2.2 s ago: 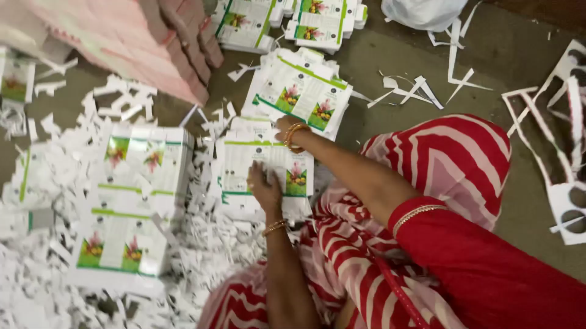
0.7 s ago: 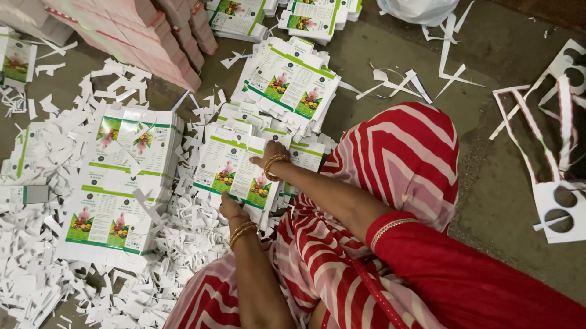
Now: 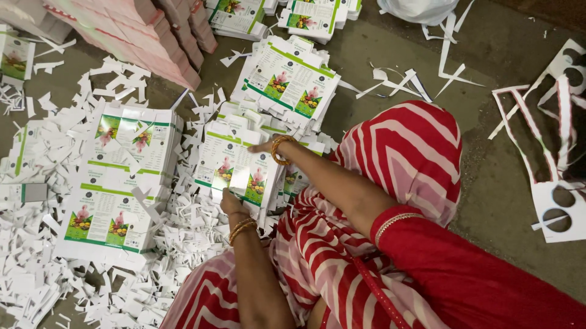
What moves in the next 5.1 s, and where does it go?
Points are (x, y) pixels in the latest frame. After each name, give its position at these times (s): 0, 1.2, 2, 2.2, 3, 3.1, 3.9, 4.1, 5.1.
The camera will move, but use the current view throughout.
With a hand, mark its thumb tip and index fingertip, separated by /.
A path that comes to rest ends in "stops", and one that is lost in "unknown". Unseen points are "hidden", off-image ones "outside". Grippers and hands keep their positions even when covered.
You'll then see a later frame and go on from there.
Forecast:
bundle of green and white carton blanks: (238, 169) (231, 144) (222, 144) (219, 141) (220, 140) (219, 137) (223, 134) (225, 131) (226, 139)
left hand: (225, 188)/(233, 188) (182, 164)/(189, 150) (143, 175)/(150, 172) (203, 155)/(143, 144) (220, 152)/(207, 146) (216, 150)/(198, 154) (223, 146)/(207, 148) (226, 144)/(206, 150) (222, 151)/(205, 153)
right hand: (250, 153)/(270, 149) (258, 125)/(250, 111) (236, 145)/(236, 111) (234, 145)/(234, 111) (232, 125)/(229, 96) (240, 123)/(237, 97) (231, 125)/(242, 120) (232, 123)/(241, 119) (244, 127)/(227, 94)

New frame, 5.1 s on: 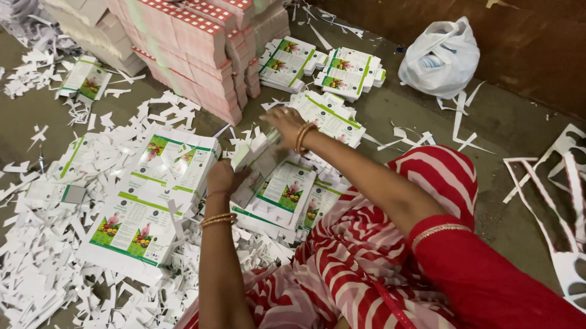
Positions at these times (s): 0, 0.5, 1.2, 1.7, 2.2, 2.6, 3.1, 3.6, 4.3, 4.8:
bundle of green and white carton blanks: (255, 160) (238, 176) (222, 182) (218, 176) (215, 177) (215, 173) (228, 179) (223, 181) (215, 173) (217, 179)
left hand: (250, 170)/(233, 171) (235, 188)/(216, 176) (258, 177)/(244, 160) (253, 176)/(246, 161) (260, 167)/(251, 164) (251, 153)/(248, 162) (196, 163)/(203, 170) (155, 212)/(176, 223) (251, 157)/(245, 158) (244, 152)/(234, 158)
right hand: (273, 152)/(265, 123) (267, 174)/(263, 161) (258, 172)/(252, 164) (259, 173)/(253, 163) (258, 173)/(255, 164) (259, 174)/(256, 163) (260, 174)/(256, 162) (260, 177)/(254, 163) (261, 174)/(256, 163) (259, 171)/(255, 166)

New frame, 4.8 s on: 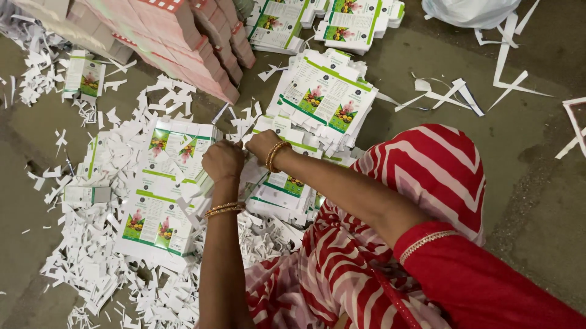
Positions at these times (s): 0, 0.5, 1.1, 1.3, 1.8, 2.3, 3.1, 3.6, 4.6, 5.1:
bundle of green and white carton blanks: (218, 174) (218, 173) (222, 176) (219, 178) (229, 177) (231, 179) (226, 177) (230, 174) (228, 167) (241, 156)
left hand: (240, 142)/(231, 150) (246, 160)/(239, 152) (245, 153)/(240, 156) (247, 155)/(242, 158) (242, 154)/(233, 152) (244, 154)/(230, 167) (234, 144)/(227, 155) (212, 146)/(220, 156) (228, 208)/(180, 196) (247, 174)/(214, 168)
right hand: (261, 156)/(257, 151) (261, 164)/(261, 156) (262, 160)/(259, 155) (257, 158)/(258, 155) (260, 162)/(260, 155) (263, 164)/(261, 156) (264, 164)/(260, 157) (264, 161)/(262, 156) (268, 159)/(264, 145) (263, 165)/(257, 137)

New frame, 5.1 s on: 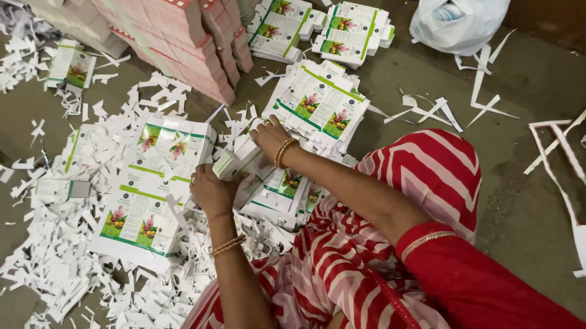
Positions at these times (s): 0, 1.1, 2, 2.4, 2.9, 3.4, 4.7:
bundle of green and white carton blanks: (240, 157) (231, 149) (236, 149) (187, 110) (202, 101) (185, 111) (336, 187)
left hand: (245, 175)/(213, 167) (210, 175)/(196, 172) (208, 174)/(193, 167) (186, 168)/(180, 152) (202, 160)/(210, 140) (201, 161)/(212, 132) (303, 176)/(300, 155)
right hand: (260, 167)/(257, 140) (271, 108)/(268, 100) (324, 41)/(330, 28) (322, 119)/(313, 108) (287, 102)/(275, 90) (266, 144)/(257, 127) (346, 162)/(343, 139)

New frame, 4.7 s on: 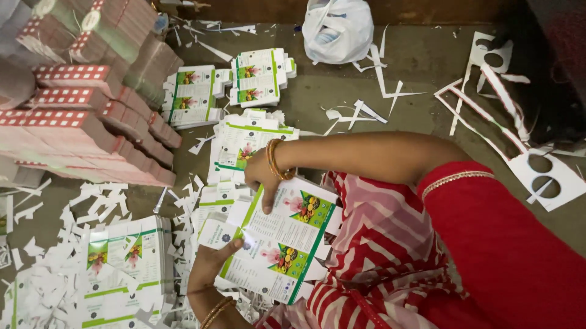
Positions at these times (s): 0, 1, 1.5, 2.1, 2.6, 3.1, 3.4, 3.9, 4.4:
bundle of green and white carton blanks: (277, 238) (284, 243) (235, 115) (236, 35) (250, 73) (251, 71) (245, 74) (239, 65) (247, 70)
left hand: (240, 242)/(232, 221) (253, 240)/(243, 228) (243, 227)/(222, 228) (246, 240)/(229, 234) (247, 246)/(230, 240) (247, 242)/(230, 235) (246, 241)/(229, 234) (253, 244)/(236, 239) (255, 242)/(239, 237)
right hand: (272, 213)/(265, 189) (268, 231)/(280, 203) (252, 102)/(273, 106) (263, 30)/(278, 44) (269, 93)/(287, 100) (272, 109)/(280, 99) (277, 107)/(280, 91) (237, 113)/(224, 90) (239, 110)/(230, 87)

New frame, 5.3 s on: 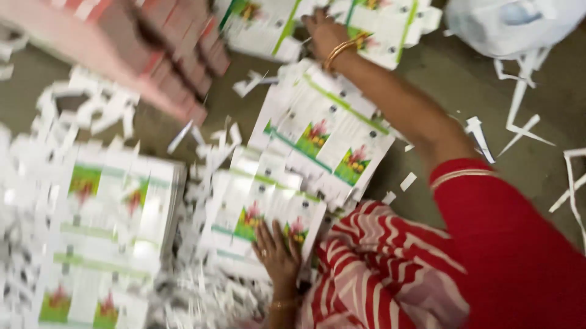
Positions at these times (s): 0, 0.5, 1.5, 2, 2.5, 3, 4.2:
bundle of green and white carton blanks: (377, 23) (364, 31) stops
bundle of green and white carton blanks: (264, 218) (264, 218) (236, 211) (220, 223) (175, 249) (214, 235) (280, 131)
left hand: (290, 237)/(273, 221) (290, 233)/(272, 219) (228, 237)/(233, 245) (182, 272)/(199, 245) (172, 321)/(167, 297) outside/(203, 320) outside
right hand: (312, 47)/(305, 19) (289, 186)/(294, 167) (264, 201)/(288, 186) (248, 197)/(252, 190) (251, 202)/(229, 181) (283, 182)/(250, 184) (340, 155)/(318, 121)

